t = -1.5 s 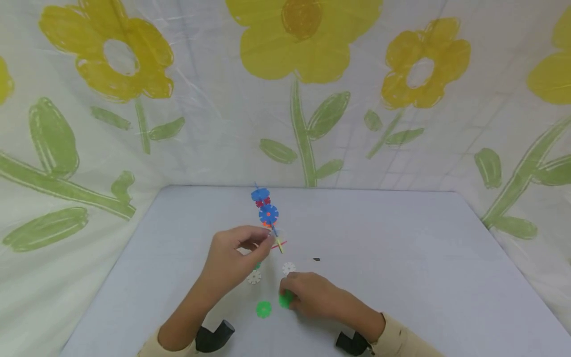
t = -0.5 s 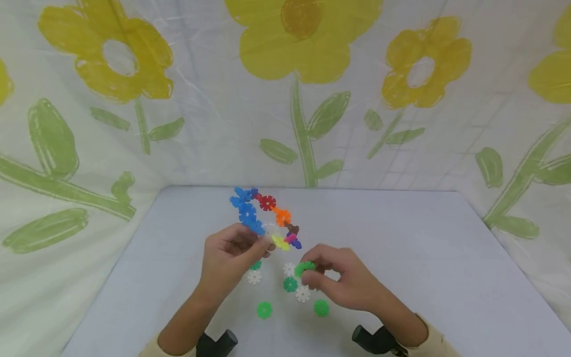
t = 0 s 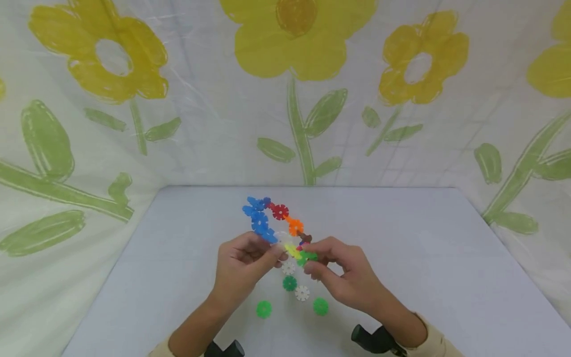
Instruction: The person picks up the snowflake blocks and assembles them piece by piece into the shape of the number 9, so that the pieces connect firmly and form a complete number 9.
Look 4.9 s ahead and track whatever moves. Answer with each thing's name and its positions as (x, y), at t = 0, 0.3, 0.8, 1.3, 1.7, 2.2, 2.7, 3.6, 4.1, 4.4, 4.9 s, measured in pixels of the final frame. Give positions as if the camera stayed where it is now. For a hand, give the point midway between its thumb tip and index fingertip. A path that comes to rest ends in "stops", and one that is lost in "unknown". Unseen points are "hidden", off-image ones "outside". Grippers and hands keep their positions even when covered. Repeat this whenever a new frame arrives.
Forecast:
multicolored snowflake block ring assembly: (277, 227) (277, 230) (272, 230) (267, 230) (268, 233) (268, 231) (256, 216) (268, 223) (274, 224) (270, 220) (266, 217)
light green snowflake block: (307, 258) (307, 258) (305, 255) (282, 253) (281, 254) (283, 251) (280, 235) (292, 241) stops
dark green snowflake block: (289, 284) (289, 284) (289, 284) (289, 284) (290, 283) (296, 283) (301, 242) (307, 251) (309, 255) (309, 253) (307, 250)
left hand: (274, 250) (277, 254) (276, 253) (260, 233) (258, 233) (259, 233) (253, 226) (266, 235) stops
right hand: (301, 261) (301, 261) (299, 257) (293, 260) (285, 287) (293, 284) (296, 252) (301, 257) stops

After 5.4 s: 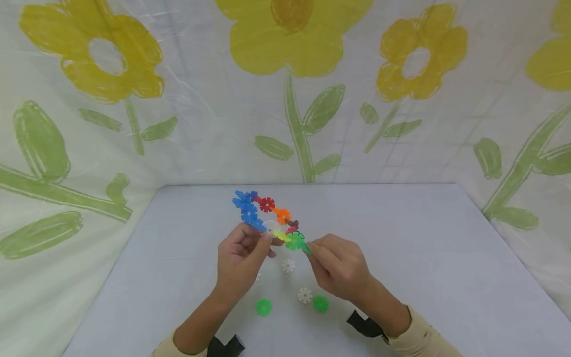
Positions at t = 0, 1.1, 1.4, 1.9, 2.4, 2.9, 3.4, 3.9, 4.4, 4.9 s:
multicolored snowflake block ring assembly: (266, 215) (264, 225) (266, 226) (260, 221) (258, 202) (259, 202) (262, 205) (264, 207) stops
light green snowflake block: (295, 240) (284, 240) (286, 241) (273, 232) (276, 232) (280, 235) (282, 236) stops
dark green snowflake block: (305, 248) (297, 248) (299, 251) (287, 243) (290, 240) (294, 241) (296, 243) (297, 244) stops
light green snowflake block: (263, 307) (263, 307) (267, 313) (285, 313) (309, 246) stops
left hand: (267, 235) (257, 230) (258, 231) (245, 224) (245, 222) (249, 227) (251, 228) (253, 227) (256, 232) (258, 234)
right hand: (302, 253) (259, 326) (265, 315) (281, 313) (306, 250) (307, 252) stops

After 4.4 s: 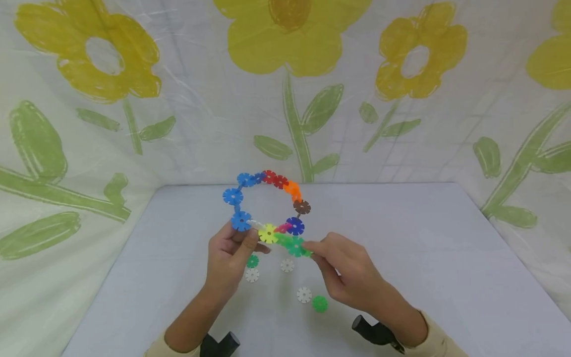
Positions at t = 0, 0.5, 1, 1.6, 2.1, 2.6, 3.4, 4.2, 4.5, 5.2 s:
multicolored snowflake block ring assembly: (267, 205) (267, 205) (258, 216) (268, 257) (268, 290) (255, 271) (258, 288) (265, 304) stops
light green snowflake block: (283, 239) (283, 240) (283, 234) (282, 245) (264, 272) (242, 253) hidden hidden hidden hidden
dark green snowflake block: (296, 246) (295, 248) (296, 242) (295, 246) (276, 269) (252, 249) (255, 251) (273, 269) (273, 268) (277, 266)
light green snowflake block: (308, 253) (307, 250) (306, 248) (308, 247) (290, 268) (265, 243) (267, 244) (288, 265) stops
light green snowflake block: (319, 303) (319, 303) (319, 303) (319, 303) (319, 303) (317, 302) (319, 301) (303, 255) stops
left hand: (255, 232) (256, 234) (255, 232) (267, 252) (289, 274) (263, 251) (267, 248) (291, 269) stops
right hand: (304, 255) (303, 255) (303, 244) (304, 239) (291, 258) (312, 301) (307, 297) (302, 258) stops

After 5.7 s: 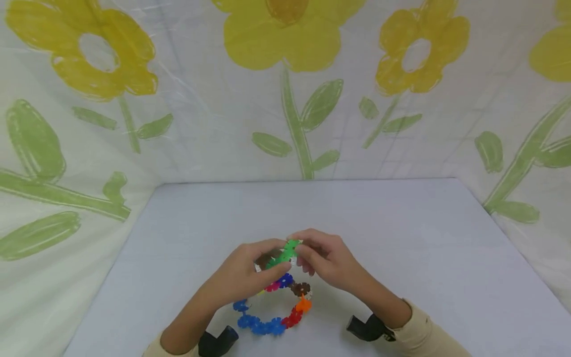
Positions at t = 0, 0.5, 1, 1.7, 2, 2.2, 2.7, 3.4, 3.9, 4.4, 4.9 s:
multicolored snowflake block ring assembly: (271, 304) (230, 281) (240, 259) (246, 258) (259, 259) (264, 262) (267, 265) (260, 266) (251, 284) (255, 301) (255, 293)
light green snowflake block: (293, 248) (235, 226) (236, 224) (242, 226) (261, 235) (269, 240) (271, 249) (260, 246) (248, 251) (245, 265) (249, 261)
dark green snowflake block: hidden (252, 259) (261, 245) (275, 222) (283, 234) (284, 242) (284, 251) (273, 246) (261, 251) (258, 265) (262, 261)
left hand: (287, 258) (231, 231) (232, 228) (242, 225) (255, 237) (264, 242) (265, 250) (269, 249) (259, 254) (259, 269) (262, 265)
right hand: (290, 247) (272, 269) (249, 262) (270, 221) (279, 231) (280, 236) (279, 247) (275, 238) (265, 238) (258, 295) (296, 269)

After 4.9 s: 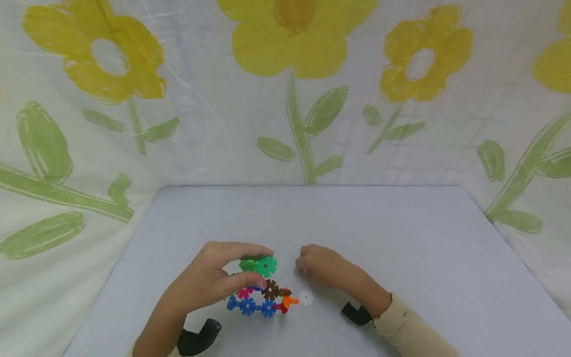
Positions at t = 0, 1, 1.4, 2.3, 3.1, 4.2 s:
multicolored snowflake block ring assembly: (259, 297) (271, 292) (267, 297) (264, 293) (259, 292) (256, 292)
dark green snowflake block: (266, 265) (276, 260) (277, 266) (268, 255) (249, 249) (239, 248)
white snowflake block: hidden (294, 260) (292, 261) (284, 252) (266, 245) (258, 243)
white snowflake block: (306, 297) (306, 297) (306, 297) (306, 297) hidden (301, 253)
left hand: (266, 269) (275, 265) (277, 272) (272, 258) (264, 249) (256, 247)
right hand: (298, 274) (290, 268) (287, 266) (283, 265) (297, 298) (294, 253)

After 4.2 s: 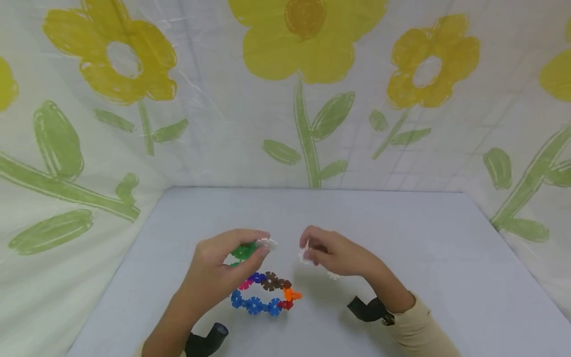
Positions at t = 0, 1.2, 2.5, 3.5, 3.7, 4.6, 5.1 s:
dark green snowflake block: (247, 249) (266, 278) hidden (267, 260) (267, 261) (264, 256) (264, 256)
white snowflake block: (266, 244) (281, 272) hidden (281, 258) (281, 257) (279, 252) (279, 252)
white snowflake block: (334, 275) hidden hidden (333, 273) (333, 272) (312, 250) (311, 250)
white snowflake block: (306, 256) (297, 271) (295, 262) (294, 259) stops
left hand: (264, 248) (279, 277) (288, 264) (284, 267) (284, 266) (283, 259) (282, 259)
right hand: (299, 256) (299, 265) (296, 260) (329, 272) (329, 272) (311, 252) (307, 255)

